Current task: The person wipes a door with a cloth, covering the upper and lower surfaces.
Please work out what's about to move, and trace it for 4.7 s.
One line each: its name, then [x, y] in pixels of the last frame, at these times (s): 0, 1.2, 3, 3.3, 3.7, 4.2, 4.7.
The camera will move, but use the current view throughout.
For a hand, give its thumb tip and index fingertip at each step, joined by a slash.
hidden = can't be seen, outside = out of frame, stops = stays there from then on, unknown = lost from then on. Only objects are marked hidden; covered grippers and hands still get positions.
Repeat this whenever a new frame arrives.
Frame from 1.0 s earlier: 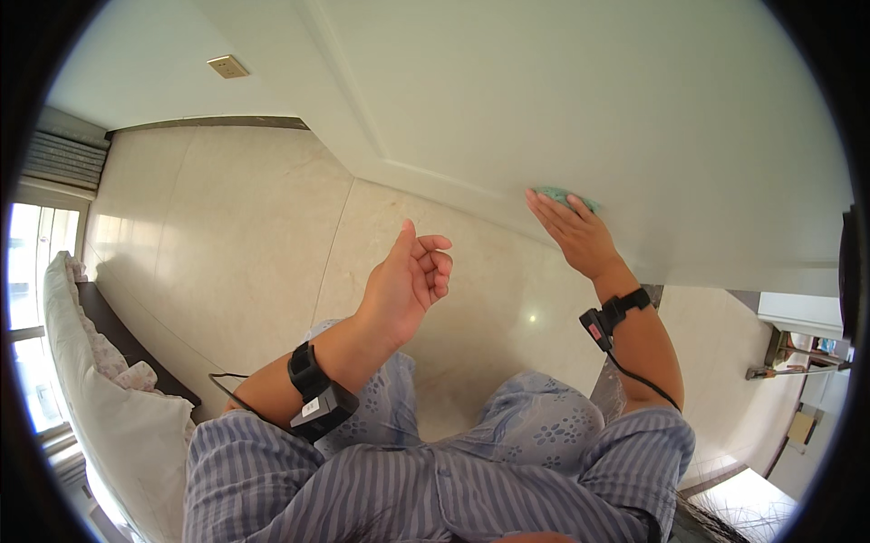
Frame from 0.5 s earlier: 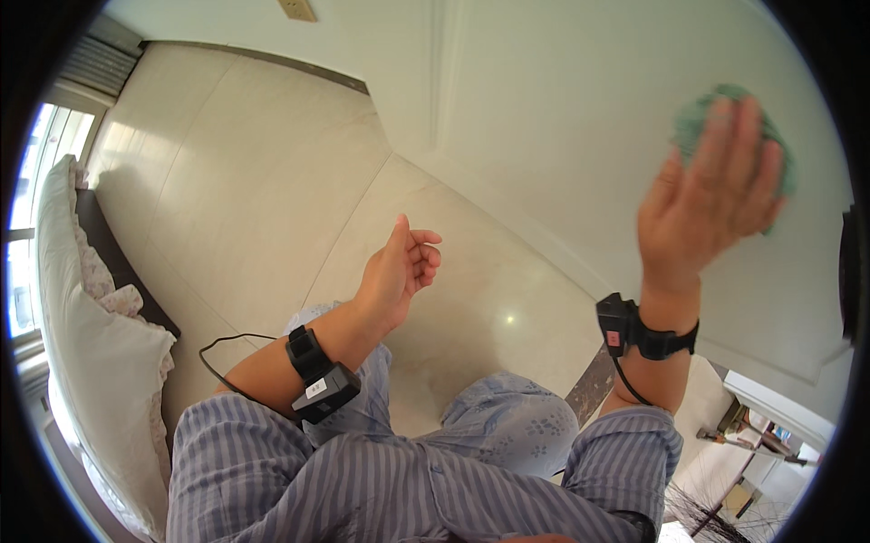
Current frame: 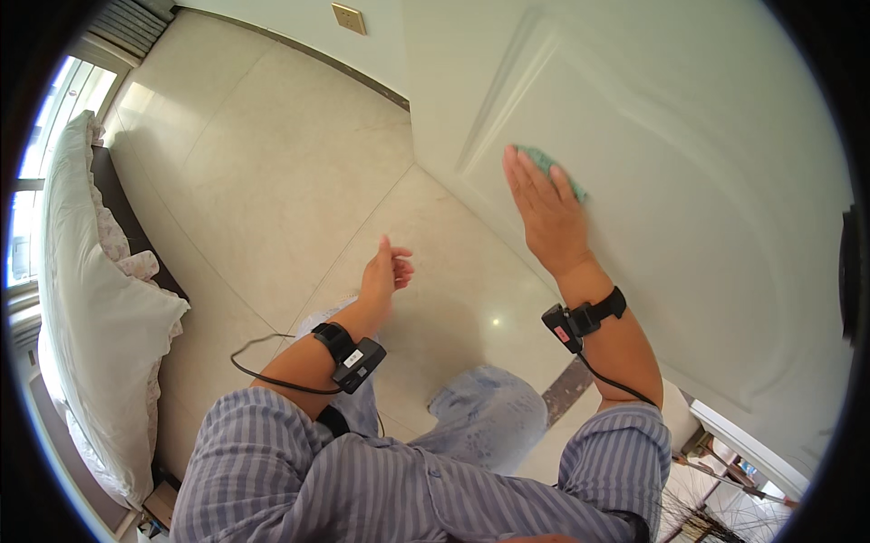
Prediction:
left hand: [388, 233]/[412, 253] [173, 268]/[210, 273] unknown

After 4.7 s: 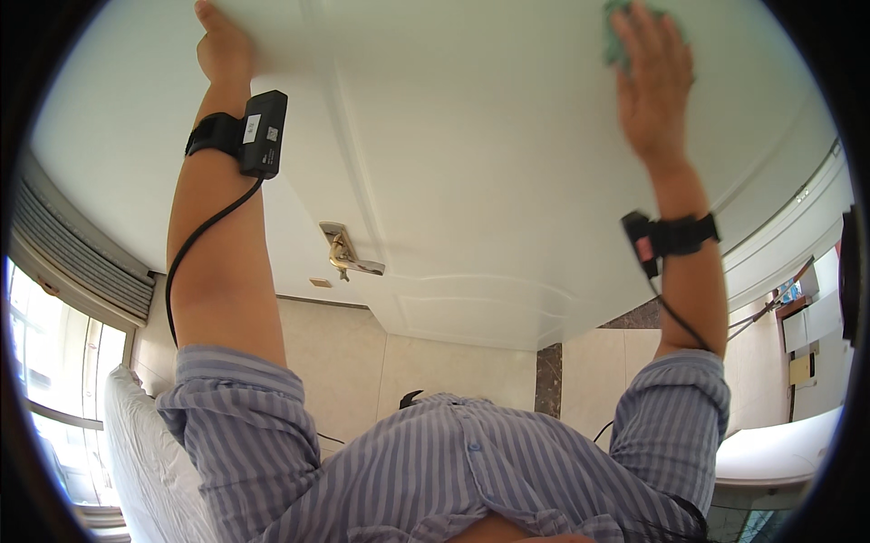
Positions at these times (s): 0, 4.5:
green cleaning cloth: [639, 33] [536, 370]
left hand: [201, 3]/[228, 20] [555, 152]/[550, 123]
right hand: [630, 63]/[616, 17] [536, 363]/[537, 361]

